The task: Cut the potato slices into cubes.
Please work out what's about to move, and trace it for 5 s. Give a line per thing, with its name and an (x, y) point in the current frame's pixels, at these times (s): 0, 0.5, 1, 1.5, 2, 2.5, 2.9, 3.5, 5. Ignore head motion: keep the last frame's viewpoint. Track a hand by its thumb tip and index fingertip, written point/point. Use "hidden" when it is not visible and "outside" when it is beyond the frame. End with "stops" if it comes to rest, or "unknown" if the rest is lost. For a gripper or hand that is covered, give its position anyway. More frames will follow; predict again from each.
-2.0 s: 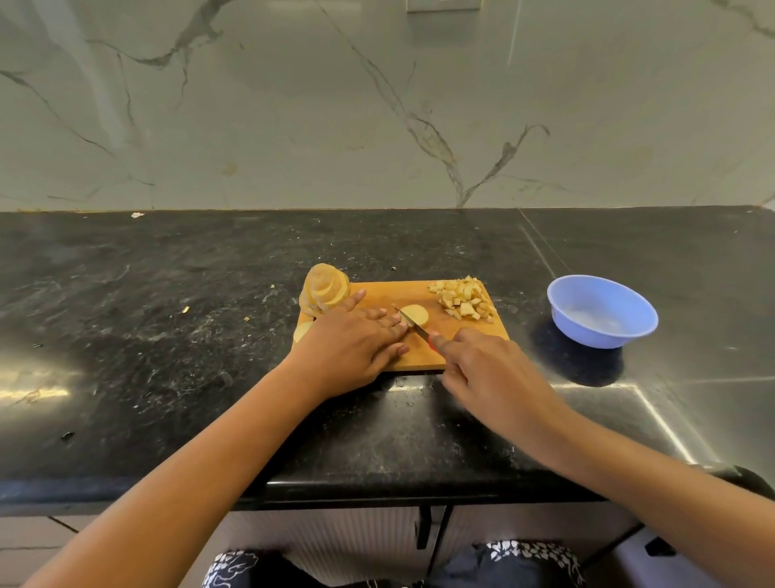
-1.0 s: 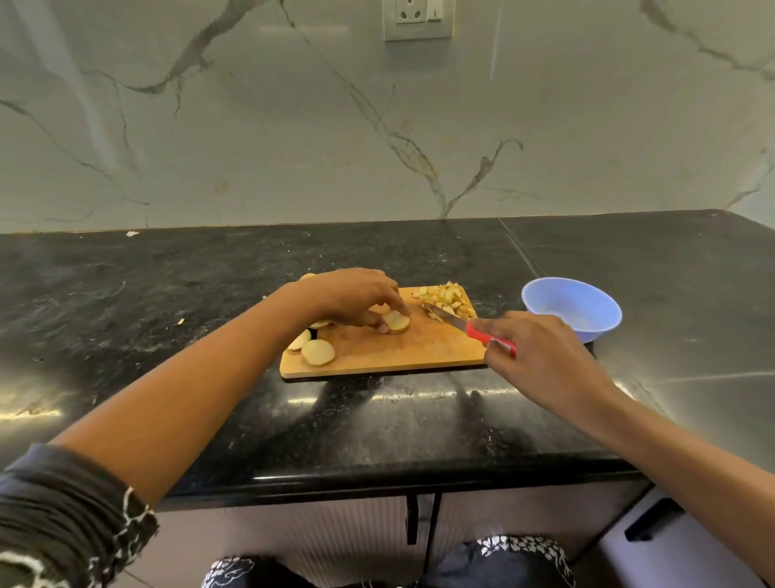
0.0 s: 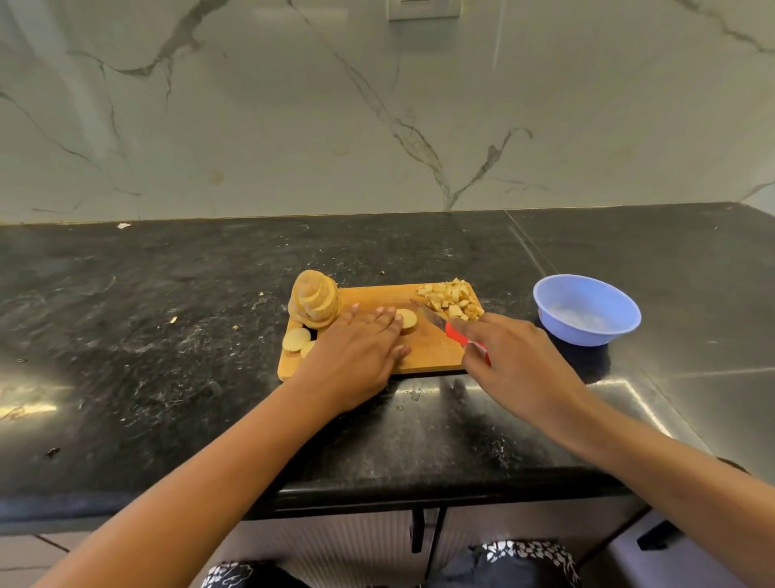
red-handled knife: (449, 329) (435, 334) (445, 345) (434, 330) (416, 327) (431, 326) (437, 326) (410, 329) (435, 338)
left hand: (408, 341)/(405, 305) (413, 351)/(410, 307) (411, 349)/(409, 308) (410, 343)/(407, 307) (406, 345)/(408, 306) (403, 341)/(408, 306) (394, 341)/(402, 312) (399, 341)/(403, 308) (380, 332)/(371, 331)
right hand: (459, 334)/(437, 300) (443, 341)/(423, 307) (449, 358)/(432, 314) (445, 336)/(421, 303) (420, 339)/(408, 303) (437, 342)/(424, 300) (449, 331)/(426, 297) (420, 345)/(403, 306) (444, 351)/(427, 307)

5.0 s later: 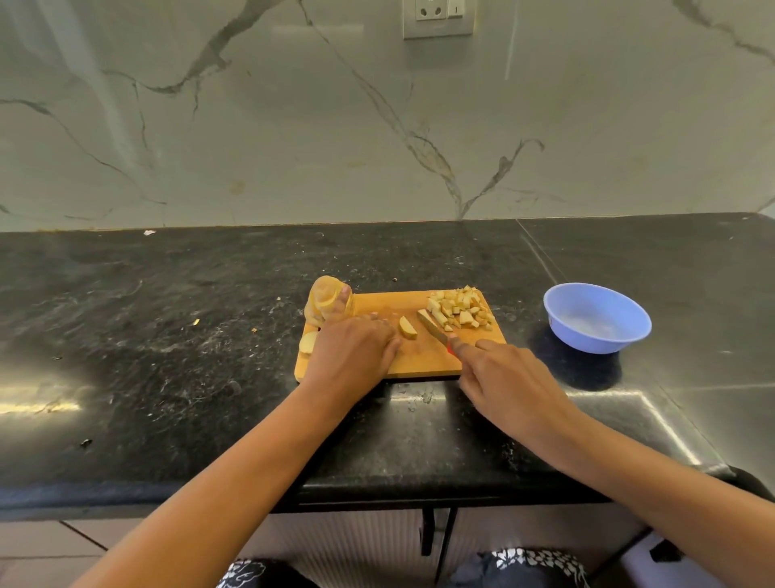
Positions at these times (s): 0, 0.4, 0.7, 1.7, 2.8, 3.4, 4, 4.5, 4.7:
red-handled knife: (447, 343) (425, 350) (449, 335) (474, 340) (506, 346) (476, 354) (439, 344) (443, 342) (450, 335)
round potato slice: (407, 327) (407, 325) (434, 316) hidden hidden hidden hidden hidden hidden
round potato slice: (323, 353) (323, 353) (323, 353) (323, 353) (323, 353) (330, 356) (337, 359) (341, 358) (363, 356)
left hand: (393, 337)/(384, 335) (399, 334)/(390, 320) (417, 334)/(414, 320) (429, 328)/(435, 316) (437, 318)/(432, 295) (387, 355)/(395, 330) (325, 367)/(340, 351) (327, 371)/(341, 362) (353, 363)/(360, 358)
right hand: (456, 355)/(439, 313) (436, 374)/(421, 324) (459, 355)/(444, 308) (495, 381)/(479, 340) (534, 373)/(506, 340) (504, 382)/(476, 351) (460, 366)/(439, 332) (466, 366)/(443, 333) (469, 363)/(451, 329)

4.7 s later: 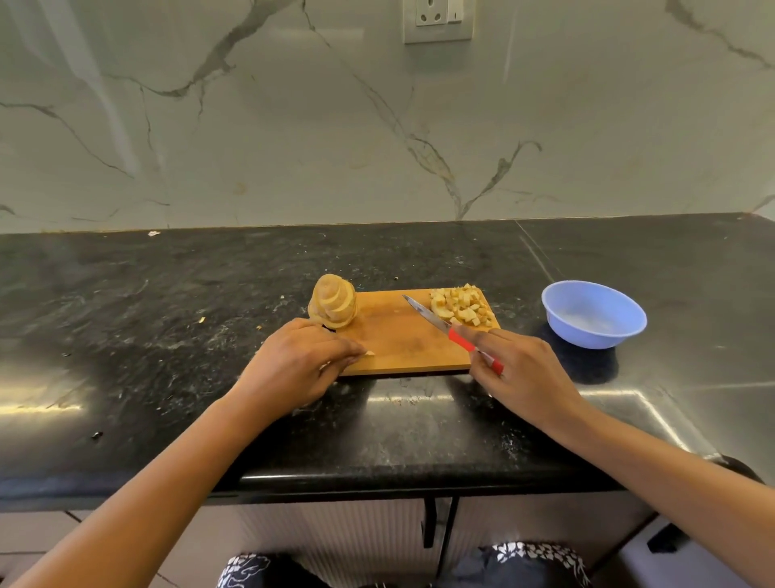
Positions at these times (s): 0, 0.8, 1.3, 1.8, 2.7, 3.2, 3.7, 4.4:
red-handled knife: (451, 331) (451, 324) (443, 326) (451, 341) (431, 326) (461, 348) (429, 331) (469, 357)
round potato slice: (366, 353) (407, 319) stops
left hand: (357, 358)/(363, 353) (410, 336)/(413, 315) (411, 336)/(417, 312) (412, 340)/(417, 311) (404, 339)/(411, 312) (402, 334)/(410, 311) stops
right hand: (469, 358)/(451, 325) (465, 331)/(442, 305) (456, 329)/(431, 303) (461, 350)/(436, 316) (444, 330)/(419, 307) (477, 348)/(447, 320) (444, 334)/(419, 308) (488, 358)/(454, 335)

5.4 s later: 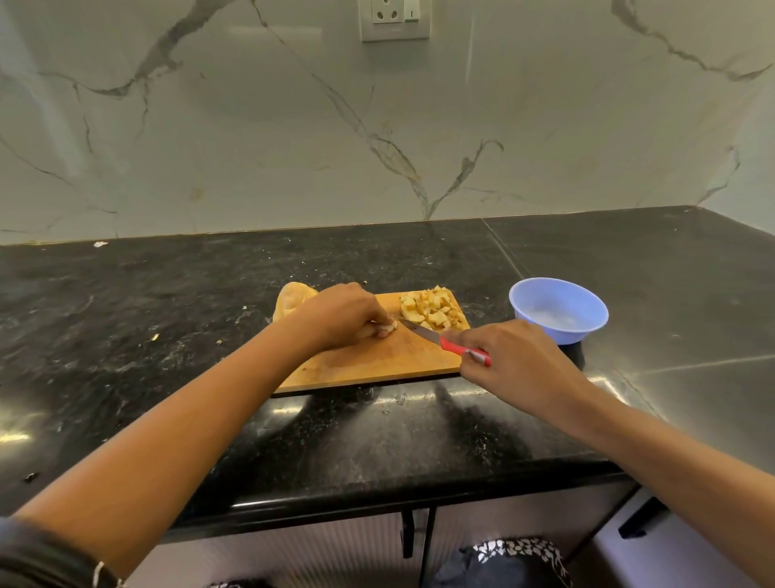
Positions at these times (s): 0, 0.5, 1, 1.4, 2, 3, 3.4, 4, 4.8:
red-handled knife: (442, 342) (434, 340) (429, 338) (423, 342) (418, 346) (392, 335) (409, 337) (398, 335) (420, 339)
left hand: (386, 324)/(392, 322) (391, 333)/(388, 315) (390, 326)/(394, 314) (389, 346)/(391, 313) (386, 344)/(392, 315) (384, 346)/(387, 313) (379, 344)/(387, 317) stops
right hand: (460, 351)/(435, 322) (449, 344)/(424, 317) (440, 339)/(417, 312) (433, 345)/(409, 318) (421, 360)/(405, 315) (398, 352)/(383, 311) (421, 352)/(404, 306) (410, 348)/(392, 305) (434, 335)/(405, 312)

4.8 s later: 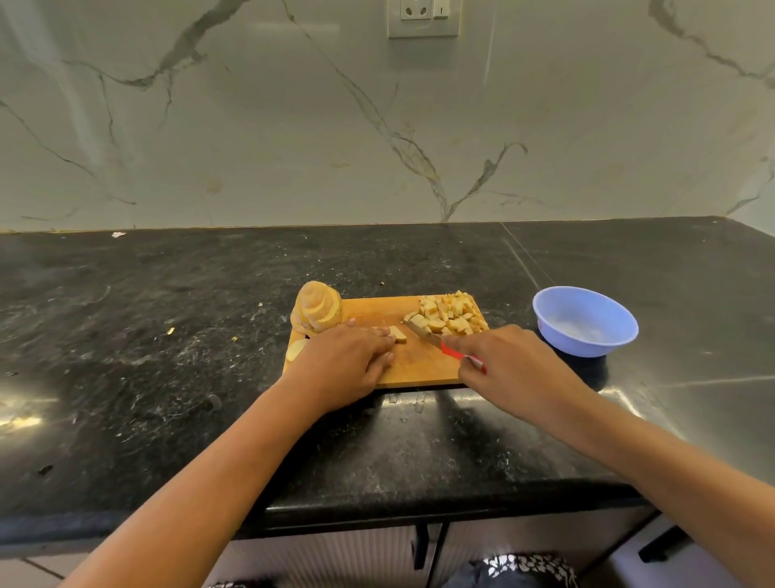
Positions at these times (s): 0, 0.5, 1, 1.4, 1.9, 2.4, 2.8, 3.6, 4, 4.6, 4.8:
red-handled knife: (442, 346) (425, 356) (457, 329) (500, 328) (499, 328) (523, 333) (500, 357) (483, 346) (508, 356) (437, 356) (434, 348)
left hand: (394, 348)/(402, 326) (378, 341)/(382, 323) (399, 342)/(401, 316) (425, 315)/(430, 274) (470, 339)/(482, 295) (455, 325)/(460, 298) (410, 314)/(414, 283) (406, 315)/(408, 291) (416, 327)/(423, 301) (286, 347)/(274, 314) (315, 352)/(298, 317)
right hand: (457, 343)/(427, 317) (443, 402)/(420, 348) (478, 357)/(460, 323) (518, 338)/(502, 321) (531, 360)/(507, 325) (549, 353)/(525, 328) (533, 371)/(504, 347) (506, 365)/(484, 340) (537, 370)/(511, 348) (466, 373)/(443, 350) (459, 364)/(442, 338)

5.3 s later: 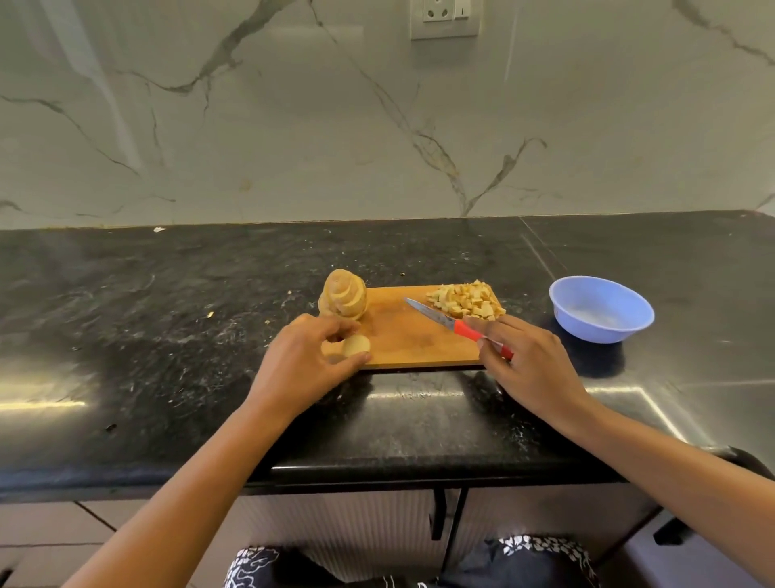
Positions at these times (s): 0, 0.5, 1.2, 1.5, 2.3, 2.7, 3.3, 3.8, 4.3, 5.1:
red-handled knife: (457, 325) (465, 310) (458, 319) (459, 320) (439, 321) (478, 342) (435, 325) (470, 352) (436, 329) (488, 337)
small round potato slice: (356, 346) (414, 321) stops
left hand: (369, 355)/(361, 322) (429, 327)/(411, 311) (423, 327)/(411, 336) (417, 336)/(416, 323) (420, 341)/(421, 318) (415, 340)/(420, 320) (413, 342)/(420, 318) (411, 340)/(411, 332) (410, 338)/(415, 318) (404, 327)/(411, 316)
right hand: (479, 341)/(463, 316) (485, 323)/(469, 289) (473, 330)/(453, 293) (473, 329)/(452, 293) (450, 326)/(425, 299) (491, 339)/(457, 316) (445, 330)/(422, 298) (483, 357)/(452, 321) (444, 335)/(423, 300) (509, 343)/(474, 312)

